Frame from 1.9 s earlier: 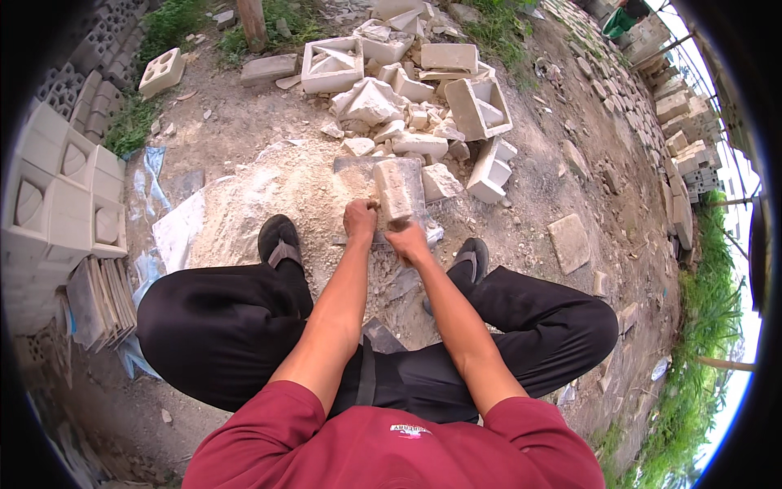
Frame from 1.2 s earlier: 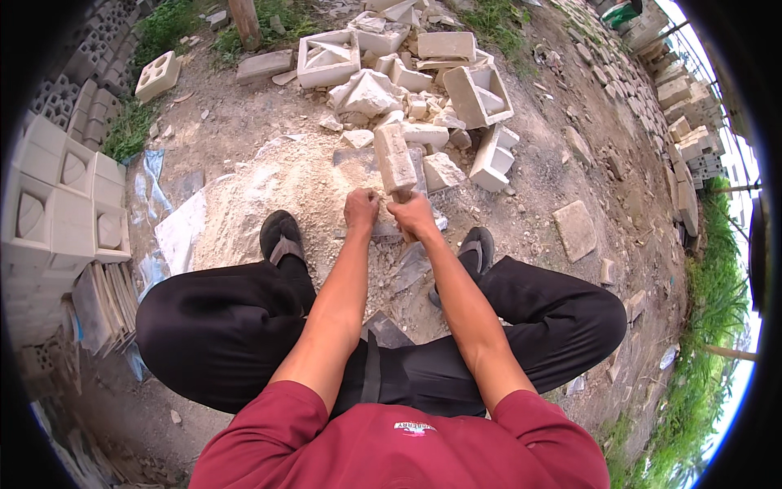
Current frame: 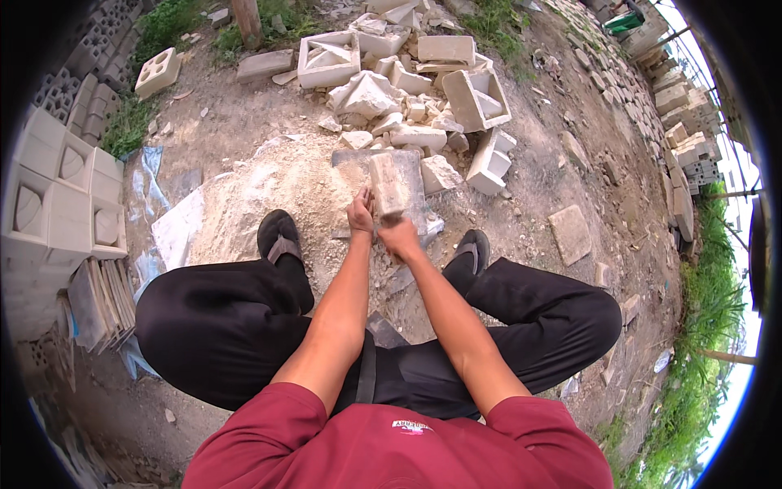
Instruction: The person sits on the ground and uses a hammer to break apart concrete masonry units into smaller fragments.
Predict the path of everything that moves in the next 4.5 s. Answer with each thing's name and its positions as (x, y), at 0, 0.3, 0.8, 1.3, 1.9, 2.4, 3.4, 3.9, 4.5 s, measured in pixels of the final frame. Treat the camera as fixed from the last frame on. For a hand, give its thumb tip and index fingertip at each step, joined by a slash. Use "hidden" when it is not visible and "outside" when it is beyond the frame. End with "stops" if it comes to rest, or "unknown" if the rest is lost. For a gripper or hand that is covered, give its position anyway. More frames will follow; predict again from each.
dusty wooden mallet: (387, 193) (392, 197) (377, 185) (375, 190) (378, 182) (371, 180) (362, 167) (374, 153) (394, 168)
left hand: (354, 193)/(360, 184) (344, 195)/(353, 187) (336, 191)/(345, 187) (336, 188)/(351, 184) (337, 178)/(356, 179) (329, 181)/(348, 183) (312, 177)/(333, 174) (310, 180)/(331, 178) (357, 190)/(349, 178)
right hand: (377, 227)/(387, 225) (376, 226)/(386, 224) (370, 220)/(379, 215) (371, 219)/(383, 215) (376, 214)/(386, 217) (366, 214)/(378, 217) (357, 209)/(368, 210) (367, 195)/(374, 194) (388, 204)/(393, 211)

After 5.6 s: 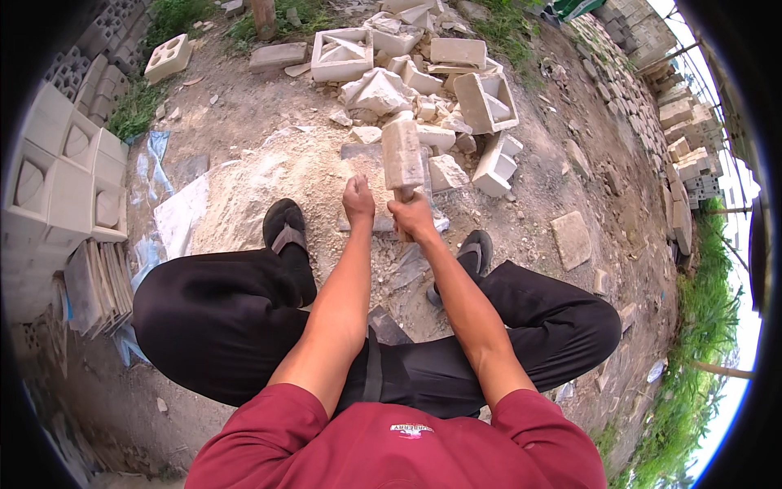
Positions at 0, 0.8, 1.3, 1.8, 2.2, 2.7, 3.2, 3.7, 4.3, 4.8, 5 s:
dusty wooden mallet: (403, 164) (378, 179) (379, 166) (368, 152) (366, 160) (397, 165) (415, 163) (399, 166) (389, 151) (386, 145) (374, 152)
left hand: (363, 175)/(367, 176) (359, 174)/(352, 161) (341, 172)/(334, 160) (329, 174)/(325, 162) (339, 173)/(335, 162) (366, 185)/(351, 173) (366, 195)/(350, 177) (354, 188)/(339, 171) (350, 186)/(333, 171) (352, 183)/(336, 168) (342, 177)/(325, 165)
right hand: (390, 208)/(398, 212) (380, 216)/(391, 216) (377, 199)/(385, 204) (368, 189)/(375, 195) (378, 194)/(385, 199) (399, 198)/(405, 204) (407, 199)/(412, 207) (394, 209)/(401, 213) (383, 196)/(390, 199) (386, 181)/(393, 185) (377, 187)/(385, 193)

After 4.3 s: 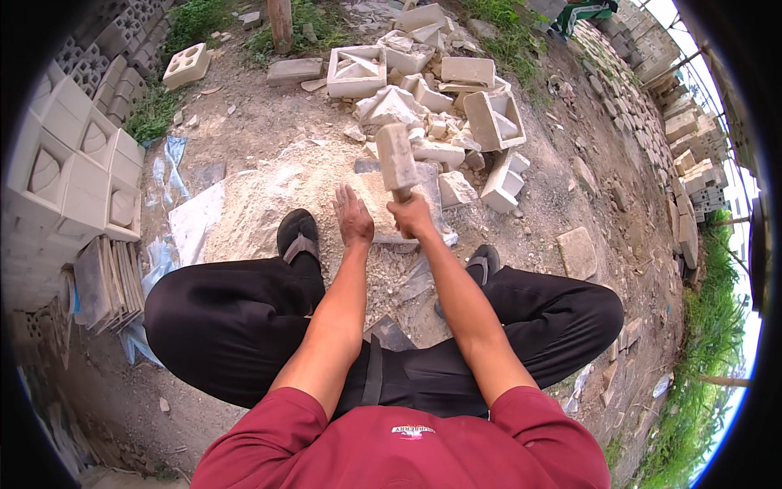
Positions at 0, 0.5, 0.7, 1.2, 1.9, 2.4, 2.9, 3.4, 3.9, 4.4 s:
dusty wooden mallet: (397, 166) (394, 160) (382, 166) (384, 158) (378, 178) (388, 185) (386, 181) (387, 190) (374, 185) (369, 175)
left hand: (360, 199)/(343, 185) (362, 196)/(346, 181) (351, 191)/(336, 178) (351, 197)/(336, 185) (358, 198)/(345, 184) (362, 201)/(351, 185) (359, 198)/(346, 182) (359, 191)/(348, 178) (349, 194)/(340, 184) (330, 191)/(321, 183)
right hand: (391, 210)/(398, 212) (394, 195)/(401, 199) (386, 200)/(393, 207) (385, 194)/(391, 201) (385, 213)/(392, 215) (396, 218)/(402, 222) (394, 218)/(400, 218) (392, 226)/(400, 232) (381, 224)/(389, 227) (372, 219)/(378, 221)

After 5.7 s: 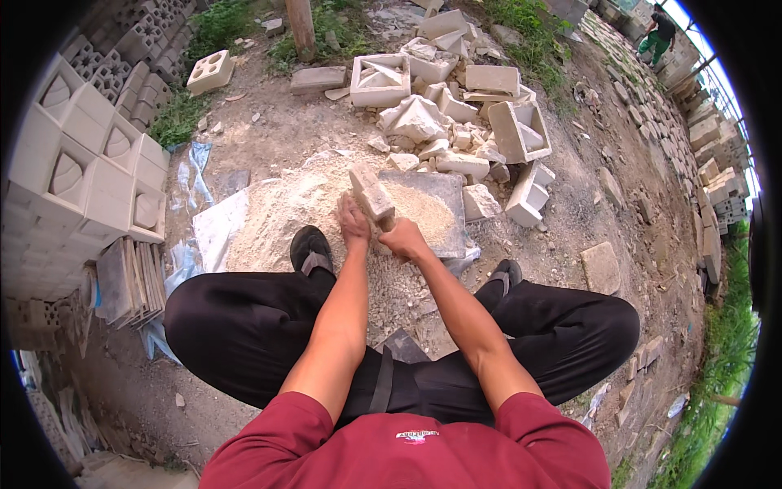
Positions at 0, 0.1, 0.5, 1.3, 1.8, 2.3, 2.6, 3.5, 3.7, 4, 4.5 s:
dusty wooden mallet: (374, 199) (380, 184) (386, 186) (403, 188) (434, 182) (466, 191) (495, 152) (477, 179) (415, 200) (456, 184) (486, 173)
square grey stone tile: (418, 213) (418, 213) (418, 213) (418, 213) (418, 213) (418, 213) (422, 187) (395, 182) (388, 183) (394, 183) (430, 187)
left hand: (351, 198)/(345, 190) (351, 202)/(347, 193) (363, 201)/(368, 191) (366, 195)/(374, 188) (389, 202)/(386, 195) (403, 203)/(396, 197) (392, 195)/(386, 190) (401, 150)/(389, 143) (401, 153)/(385, 147) (401, 147)/(391, 143) (375, 166)/(392, 178)
right hand: (382, 233)/(390, 231) (380, 228)/(388, 226) (386, 226)/(392, 226) (404, 226)/(411, 229) (434, 224)/(440, 227) (454, 222)/(464, 226) (470, 178)/(465, 184) (444, 203)/(447, 212) (413, 242)/(422, 246) (438, 214)/(442, 222) (472, 190)/(474, 202)

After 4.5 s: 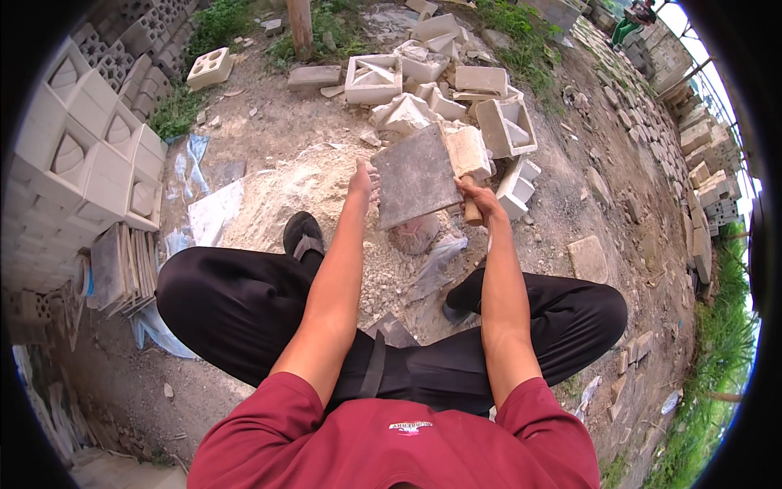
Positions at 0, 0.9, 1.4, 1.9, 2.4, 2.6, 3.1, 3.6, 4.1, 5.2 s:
dusty wooden mallet: (469, 163) (460, 129) (484, 136) (475, 179) (462, 187) (446, 180) (445, 199) (441, 201) (419, 186) (413, 174)
square grey stone tile: (415, 176) (419, 171) (422, 166) (416, 192) (412, 194) (402, 187) (409, 204) (409, 204) (400, 208) (400, 208)
left hand: (363, 158)/(379, 171) (416, 174)/(412, 179) (403, 194)/(392, 205) (395, 217)/(377, 213) (386, 218)/(370, 215) (376, 215)/(359, 212) (384, 230)/(368, 227) (408, 226)/(392, 203) (370, 208)/(364, 195) (339, 145)/(328, 141)
right hand: (456, 179)/(458, 191) (446, 168)/(453, 169) (462, 176)/(469, 173) (460, 212)/(467, 203) (447, 220)/(454, 214) (435, 216)/(442, 209) (441, 231)/(453, 222) (433, 233)/(448, 230) (409, 219)/(425, 219) (402, 196)/(416, 201)

